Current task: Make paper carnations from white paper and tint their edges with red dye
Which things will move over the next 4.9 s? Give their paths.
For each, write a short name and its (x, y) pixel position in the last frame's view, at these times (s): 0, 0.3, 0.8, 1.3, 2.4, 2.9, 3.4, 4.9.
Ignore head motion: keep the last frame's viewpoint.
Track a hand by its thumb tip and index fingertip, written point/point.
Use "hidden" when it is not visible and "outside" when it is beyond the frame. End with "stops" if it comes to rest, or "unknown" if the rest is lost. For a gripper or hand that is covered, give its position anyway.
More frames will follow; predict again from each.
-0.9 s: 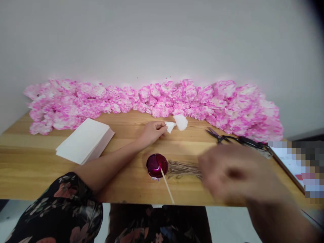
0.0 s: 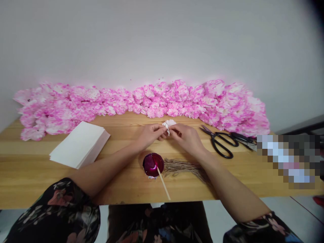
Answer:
right hand: (171, 131)/(167, 132) (172, 131)/(167, 132) (172, 130)/(166, 131) (171, 131)/(169, 130) (177, 124)/(174, 123) (170, 128)/(166, 129) (175, 125)/(173, 124) (175, 123)/(172, 124)

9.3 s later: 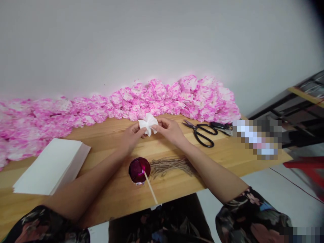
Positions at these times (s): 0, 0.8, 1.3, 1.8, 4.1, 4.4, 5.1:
left hand: (148, 128)/(148, 129) (148, 127)/(146, 128) (146, 124)/(144, 127) (146, 127)/(143, 127) (146, 129)/(144, 129) (147, 129)/(145, 129) (144, 127)/(141, 122)

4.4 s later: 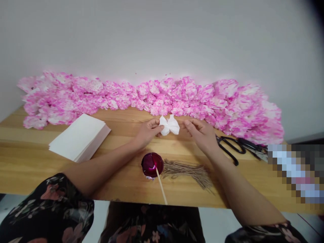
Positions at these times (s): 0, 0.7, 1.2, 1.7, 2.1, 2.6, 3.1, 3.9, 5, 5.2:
left hand: (167, 127)/(164, 126) (164, 125)/(161, 119) (171, 131)/(170, 134) (168, 132)/(167, 134) (167, 133)/(167, 136) (167, 133)/(167, 135) (170, 132)/(167, 135) (165, 133)/(165, 136) stops
right hand: (184, 121)/(180, 126) (176, 130)/(176, 133) (174, 131)/(173, 136) (172, 134)/(169, 135) (173, 134)/(169, 136) (173, 132)/(172, 136) (172, 133)/(171, 136) (173, 132)/(171, 135) (177, 128)/(174, 125) (174, 129)/(171, 124)

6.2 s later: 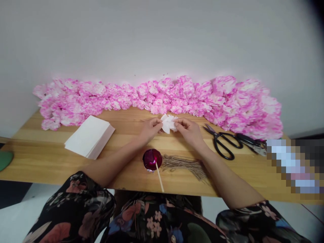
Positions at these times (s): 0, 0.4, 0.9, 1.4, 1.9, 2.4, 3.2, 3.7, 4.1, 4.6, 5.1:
right hand: (175, 124)/(172, 124) (172, 126)/(169, 126) (175, 123)/(173, 125) (172, 126)/(170, 127) (187, 123)/(186, 131) (177, 149)/(185, 161) (173, 128)/(169, 126) (172, 127)/(173, 130) (172, 128)/(168, 127) (172, 129)/(167, 125) (172, 132)/(171, 132)

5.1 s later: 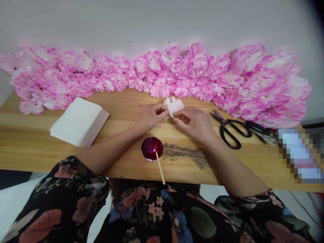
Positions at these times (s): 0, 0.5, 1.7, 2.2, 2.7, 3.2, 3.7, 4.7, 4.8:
left hand: (169, 112)/(167, 115) (173, 116)/(171, 119) (170, 117)/(170, 120) (170, 117)/(170, 120) (169, 118)/(169, 121) (170, 117)/(169, 119) stops

